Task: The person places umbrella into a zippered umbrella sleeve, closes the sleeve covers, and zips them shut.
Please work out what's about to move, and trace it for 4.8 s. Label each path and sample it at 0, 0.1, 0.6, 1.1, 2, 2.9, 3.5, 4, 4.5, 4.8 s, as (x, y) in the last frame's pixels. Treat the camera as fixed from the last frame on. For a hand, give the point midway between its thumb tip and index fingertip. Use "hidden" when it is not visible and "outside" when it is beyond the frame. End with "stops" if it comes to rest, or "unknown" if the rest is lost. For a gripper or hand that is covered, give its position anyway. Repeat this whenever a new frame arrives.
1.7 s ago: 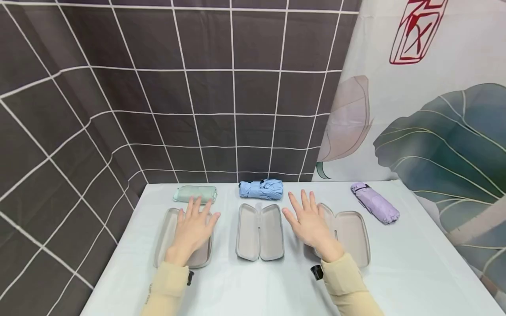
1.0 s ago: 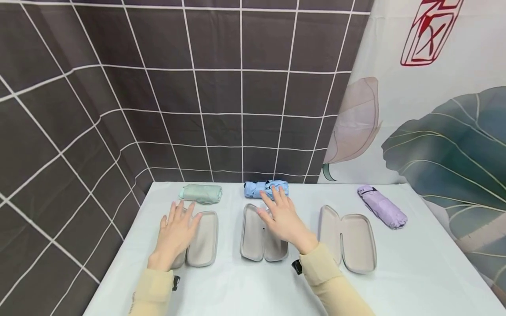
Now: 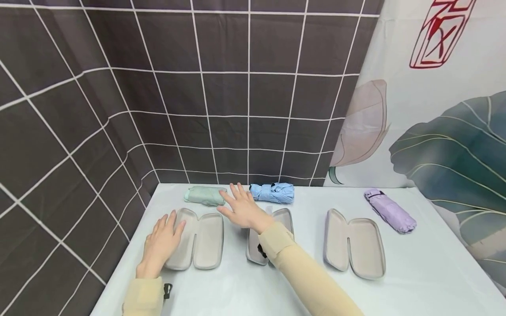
mint green folded umbrella: (206, 196) (206, 196) (206, 196) (206, 196) (205, 198) (211, 197) (212, 199) (212, 207) (211, 230) (213, 234)
left hand: (179, 217) (178, 219) (176, 220) (177, 227) stops

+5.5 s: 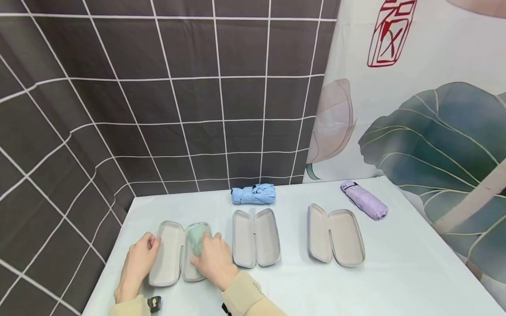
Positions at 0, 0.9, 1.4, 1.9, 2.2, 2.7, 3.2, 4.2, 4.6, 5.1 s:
light green zippered umbrella case: (182, 253) (185, 250) (186, 250) (187, 248) (189, 248) (192, 248) (195, 248) stops
left hand: (158, 244) (162, 241) (164, 240) (171, 236) (175, 231) (191, 232) (202, 235) (205, 240) (196, 234) (185, 242)
right hand: (202, 251) (199, 250) (196, 252) (200, 241) (212, 238) (213, 244) (212, 250) (210, 247) (197, 237) (190, 246)

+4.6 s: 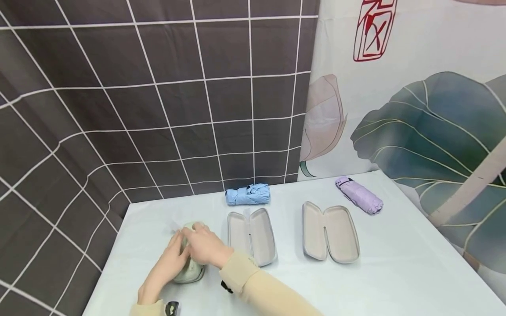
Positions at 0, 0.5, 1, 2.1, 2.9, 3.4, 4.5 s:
left hand: (189, 237) (179, 246) (179, 247) (171, 261) (161, 268) (157, 270) (158, 276)
right hand: (189, 240) (184, 249) (195, 254) (193, 255) (191, 253) (189, 252) (184, 245)

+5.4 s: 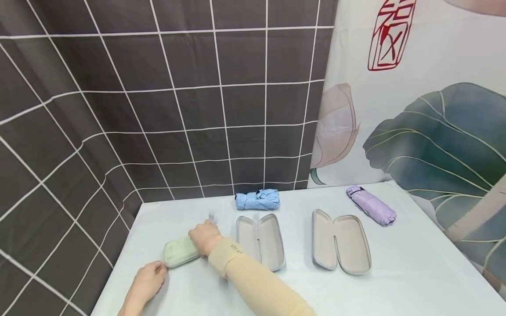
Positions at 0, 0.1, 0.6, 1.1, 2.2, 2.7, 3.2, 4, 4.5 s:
left hand: (166, 274) (166, 274) (166, 272) (169, 271) (177, 269) (179, 269) (180, 270) (179, 272) (179, 276)
right hand: (201, 245) (201, 245) (199, 244) (198, 246) (195, 254) (192, 259) (195, 258) (189, 262) (186, 262)

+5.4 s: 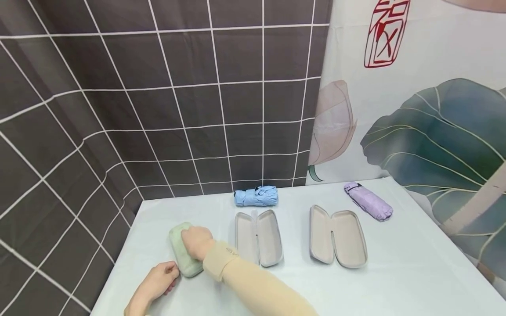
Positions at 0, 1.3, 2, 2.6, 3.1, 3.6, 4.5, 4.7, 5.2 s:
left hand: (179, 277) (168, 275) (161, 276) (162, 277) (162, 276) (162, 273) (165, 272) (166, 270) (173, 258)
right hand: (189, 246) (188, 259) (186, 260) (191, 256) (195, 257) (194, 256) (193, 254) (193, 256) (192, 259)

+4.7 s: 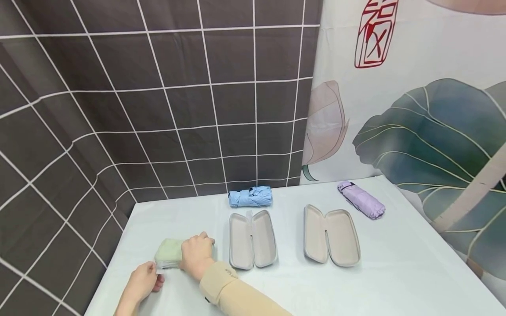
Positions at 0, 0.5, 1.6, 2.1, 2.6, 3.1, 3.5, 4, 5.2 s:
left hand: (159, 273) (166, 260) (176, 234) (179, 232) (175, 231) (175, 220) (193, 214) (221, 221) (234, 236)
right hand: (187, 257) (186, 261) (180, 260) (178, 263) (183, 265) (205, 255) (228, 232) (243, 209) (251, 199)

